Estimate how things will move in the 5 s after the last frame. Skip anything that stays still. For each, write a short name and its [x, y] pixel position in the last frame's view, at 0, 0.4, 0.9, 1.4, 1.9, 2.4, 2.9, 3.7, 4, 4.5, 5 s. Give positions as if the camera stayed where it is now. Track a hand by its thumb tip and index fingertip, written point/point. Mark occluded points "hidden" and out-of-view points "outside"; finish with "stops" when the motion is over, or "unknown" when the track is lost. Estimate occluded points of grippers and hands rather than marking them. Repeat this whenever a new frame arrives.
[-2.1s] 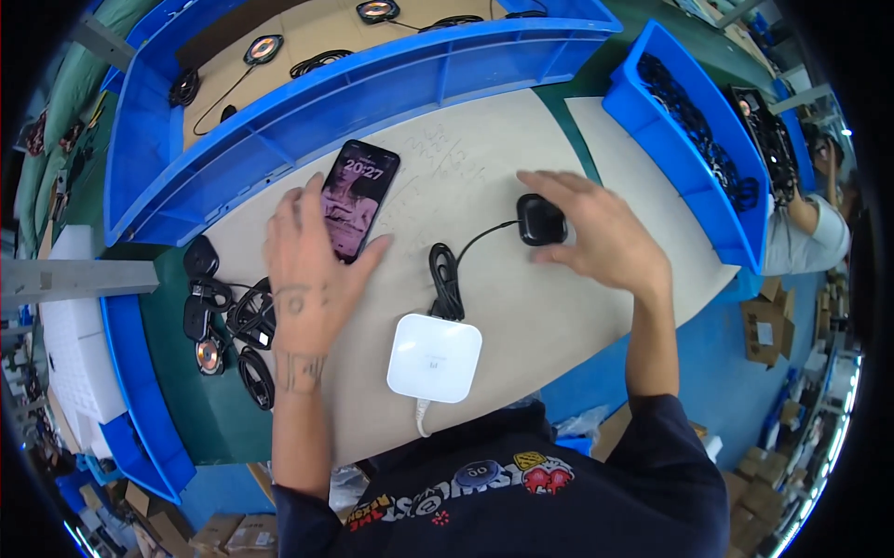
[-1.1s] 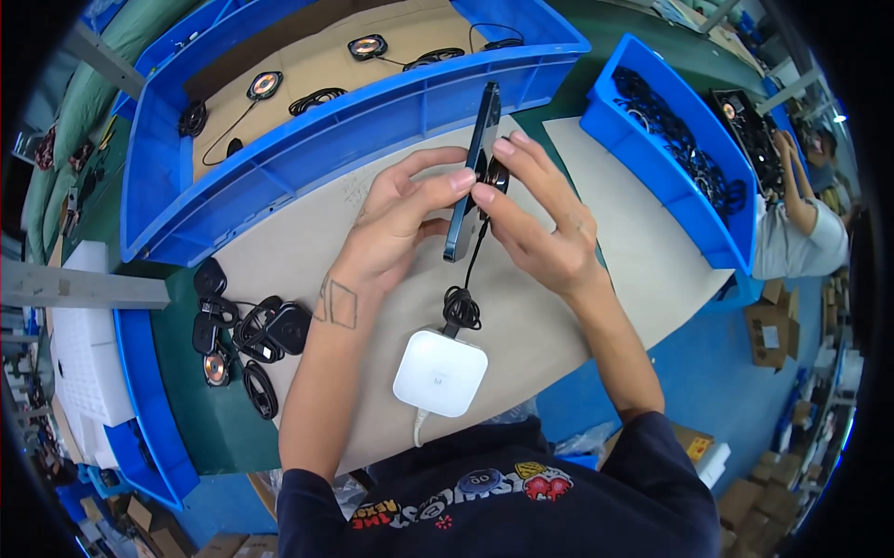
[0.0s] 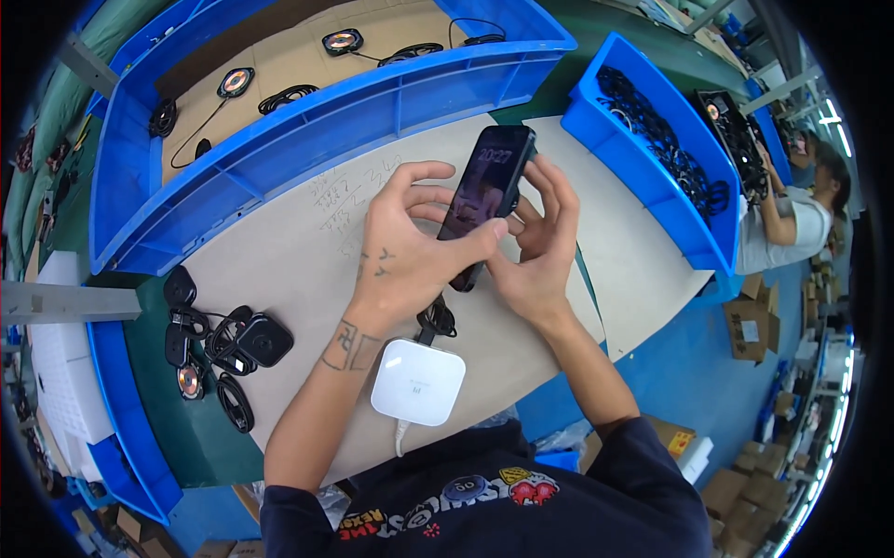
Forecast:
smartphone with purple wallpaper: [486, 202] [454, 185] [460, 180] [459, 181] [462, 173] [474, 179] [485, 182] [385, 190] [385, 199] stops
black wireless charger with copper coil and cable: [515, 209] [468, 181] [475, 176] [476, 180] hidden hidden hidden [488, 212] [490, 225] [500, 233] [497, 230]
left hand: [495, 230]/[450, 174] [454, 188]/[437, 174] [459, 191]/[443, 173] [459, 204]/[435, 162] [471, 220]/[433, 159] [478, 232]/[431, 174] [481, 236]/[443, 190] [379, 228]/[354, 199] [504, 245]/[482, 196] [493, 228]/[484, 199] [489, 226]/[478, 196]
right hand: [473, 236]/[524, 162] [463, 230]/[494, 155] [459, 226]/[494, 145] [461, 230]/[503, 146] [501, 215]/[508, 141] [477, 217]/[486, 153] [508, 229]/[491, 158] [492, 222]/[490, 154] [495, 245]/[504, 171] [524, 240]/[526, 225] [527, 226]/[522, 224]

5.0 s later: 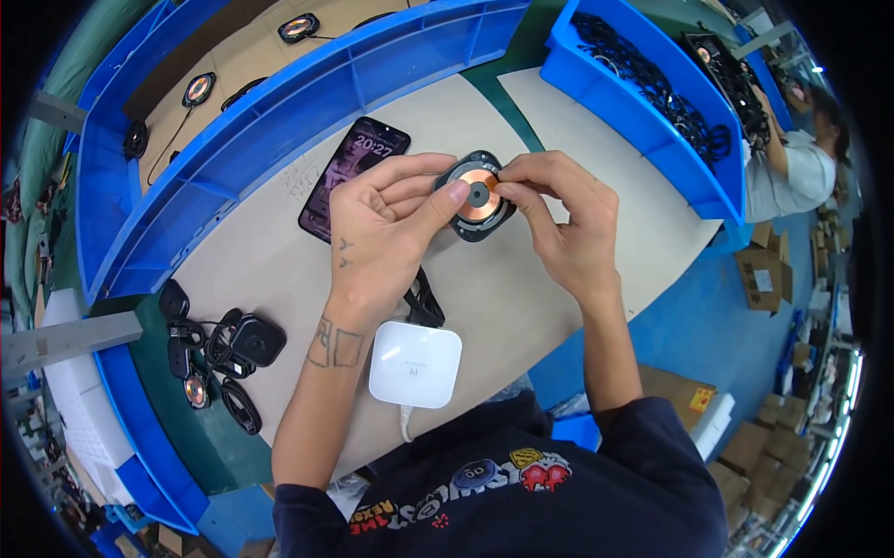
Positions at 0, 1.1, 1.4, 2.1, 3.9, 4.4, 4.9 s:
smartphone with purple wallpaper: [353, 179] [353, 179] [353, 179] [353, 179] [423, 155] [411, 171] [411, 171]
black wireless charger with copper coil and cable: [257, 339] [257, 339] [257, 339] [257, 339] [257, 339] [259, 349] [261, 360]
left hand: [465, 193]/[452, 161] [462, 191]/[445, 161] [466, 191]/[449, 162] [453, 186]/[442, 162] [437, 200]/[392, 141] [338, 249]/[301, 212] [282, 337]/[264, 336]
right hand: [510, 188]/[504, 186] [511, 189]/[501, 180] [510, 184]/[507, 169] [542, 178]/[552, 123] [457, 168]/[440, 132] [529, 113]/[523, 89] [542, 127]/[524, 108]

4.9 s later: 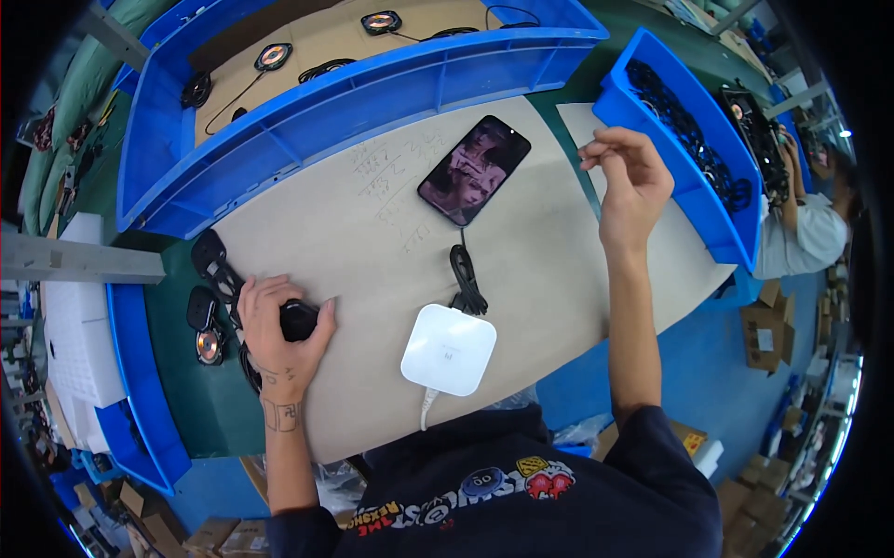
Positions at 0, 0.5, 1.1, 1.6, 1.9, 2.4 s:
black wireless charger with copper coil and cable: [298, 319] [306, 332] [315, 315] [538, 362] [587, 290] [592, 255]
left hand: [320, 304]/[303, 298] [308, 338]/[291, 347] [278, 324]/[258, 315] [418, 347]/[412, 310] [482, 340]/[482, 301] [508, 324]/[508, 276]
right hand: [599, 154]/[588, 136] [407, 322]/[374, 304] [361, 340]/[317, 269] [550, 413]/[530, 317] [582, 326]/[587, 267] [533, 315]/[516, 274]

